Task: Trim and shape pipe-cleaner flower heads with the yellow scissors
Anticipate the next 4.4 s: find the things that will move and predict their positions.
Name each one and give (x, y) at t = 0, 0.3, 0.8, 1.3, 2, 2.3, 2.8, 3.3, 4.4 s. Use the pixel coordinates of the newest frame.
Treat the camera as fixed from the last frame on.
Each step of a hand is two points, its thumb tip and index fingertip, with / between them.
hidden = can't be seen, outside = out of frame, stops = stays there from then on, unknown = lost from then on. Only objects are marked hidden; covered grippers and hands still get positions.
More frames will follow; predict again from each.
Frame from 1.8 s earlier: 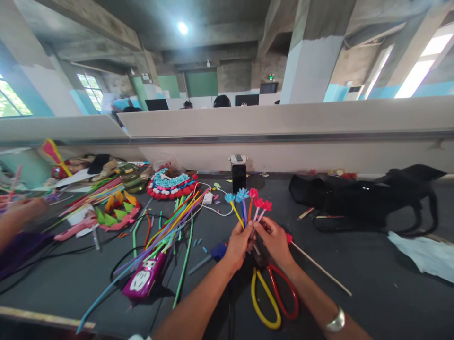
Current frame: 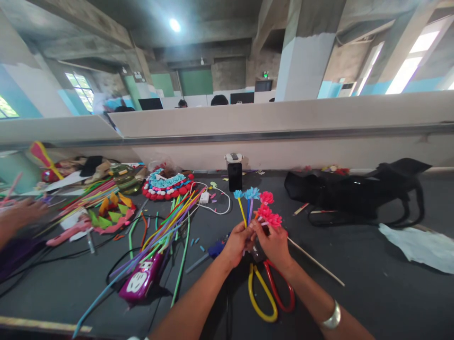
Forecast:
blue flower with purple stem: (252, 198) (249, 197) (246, 200) (244, 199) (246, 197) (245, 196) (242, 196) (231, 200) (246, 199)
red flower with pale pink stem: (275, 220) (275, 219) (276, 224) (271, 227) (275, 221) (275, 220) (277, 212) (285, 200) (270, 202)
bunch of red and blue pipe-cleaner flowers: (255, 210) (252, 208) (248, 213) (244, 217) (248, 211) (247, 211) (246, 210) (236, 209) (245, 211)
left hand: (256, 224)/(254, 233) (256, 225)/(255, 231) (257, 228)/(257, 231) (257, 227)/(256, 230) (256, 225)/(256, 231) (255, 225)/(255, 230) (253, 221)/(254, 227) (246, 217)/(246, 224) (256, 224)/(256, 227)
right hand: (253, 224)/(254, 220) (253, 224)/(257, 222) (255, 225)/(256, 222) (254, 225)/(256, 226) (255, 225)/(256, 223) (254, 224)/(256, 221) (260, 219)/(261, 220) (284, 210)/(286, 209) (260, 211)/(258, 208)

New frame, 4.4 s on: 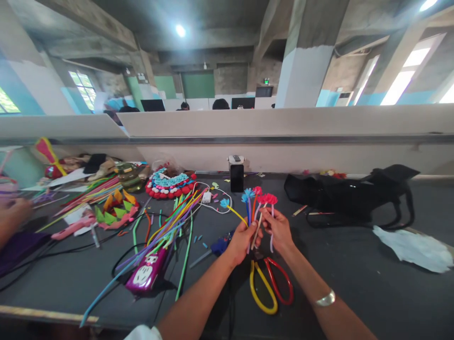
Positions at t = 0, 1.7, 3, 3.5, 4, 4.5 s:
blue flower with purple stem: (248, 199) (314, 233) stops
red flower with pale pink stem: (272, 202) (280, 211) (252, 216) (254, 218) stops
bunch of red and blue pipe-cleaner flowers: (248, 210) (312, 238) stops
right hand: (262, 210)/(259, 208) (265, 219)/(263, 213) (264, 217)/(262, 216) (260, 218)/(259, 219) (261, 218)/(261, 223) (262, 220)/(261, 224)

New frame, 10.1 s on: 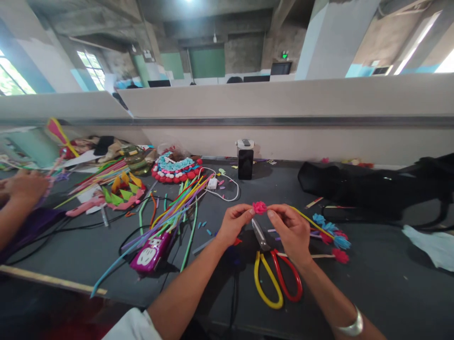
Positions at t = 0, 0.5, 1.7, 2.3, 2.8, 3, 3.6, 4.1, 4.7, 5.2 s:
left hand: (256, 211)/(258, 213) (259, 215)/(260, 214) (258, 212)/(259, 213) (262, 216)/(262, 216) (264, 218)/(264, 217) (263, 219)/(265, 219) (258, 213)/(259, 212) (261, 216)/(262, 215) (254, 209)/(254, 209) (253, 210)/(252, 215)
right hand: (270, 212)/(267, 212) (271, 213)/(268, 217) (269, 212)/(267, 211) (271, 211)/(270, 216) (273, 213)/(273, 220) (273, 214)/(274, 220) (269, 213)/(267, 214) (270, 214)/(268, 219) (269, 212)/(267, 213) (265, 215)/(264, 213)

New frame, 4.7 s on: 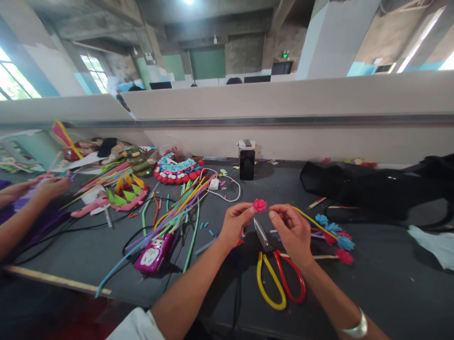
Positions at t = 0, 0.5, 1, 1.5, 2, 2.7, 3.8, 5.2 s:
blue flower with purple stem: (332, 229) (332, 229) (332, 229) (332, 229) (332, 229) (332, 229) hidden (243, 193)
red flower with pale pink stem: (260, 206) (260, 206) (247, 198) (247, 197) (291, 203) (311, 225) (293, 201) (304, 219)
bunch of red and blue pipe-cleaner flowers: (330, 235) (330, 235) (330, 235) (330, 235) (330, 235) (330, 235) (307, 206) (318, 233)
left hand: (256, 210)/(257, 209) (256, 211)/(255, 215) (250, 203)/(252, 209) (250, 203)/(253, 209) (304, 228)/(300, 219) (305, 232)/(309, 232) (317, 221)/(308, 224) (245, 197)/(245, 201)
right hand: (272, 212)/(270, 213) (268, 216)/(267, 214) (274, 207)/(277, 205) (294, 234)/(299, 234) (321, 271)/(318, 270) (322, 274)/(317, 276) unknown

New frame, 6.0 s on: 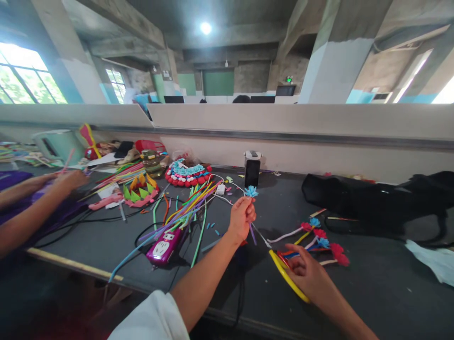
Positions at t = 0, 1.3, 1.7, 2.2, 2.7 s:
scissors with yellow and red handles: (281, 262) (301, 258) (302, 256) (309, 256) (307, 258)
blue flower with purple stem: (251, 195) (270, 218) (272, 222) (274, 221) (276, 224)
left hand: (252, 197)/(253, 202) (273, 218)/(272, 222) (276, 221)/(274, 222) (277, 221)/(274, 225) (279, 223)/(276, 226)
right hand: (287, 269)/(283, 249) (299, 268)/(299, 243) (297, 265)/(299, 245) (303, 263)/(304, 247) (303, 266)/(304, 248)

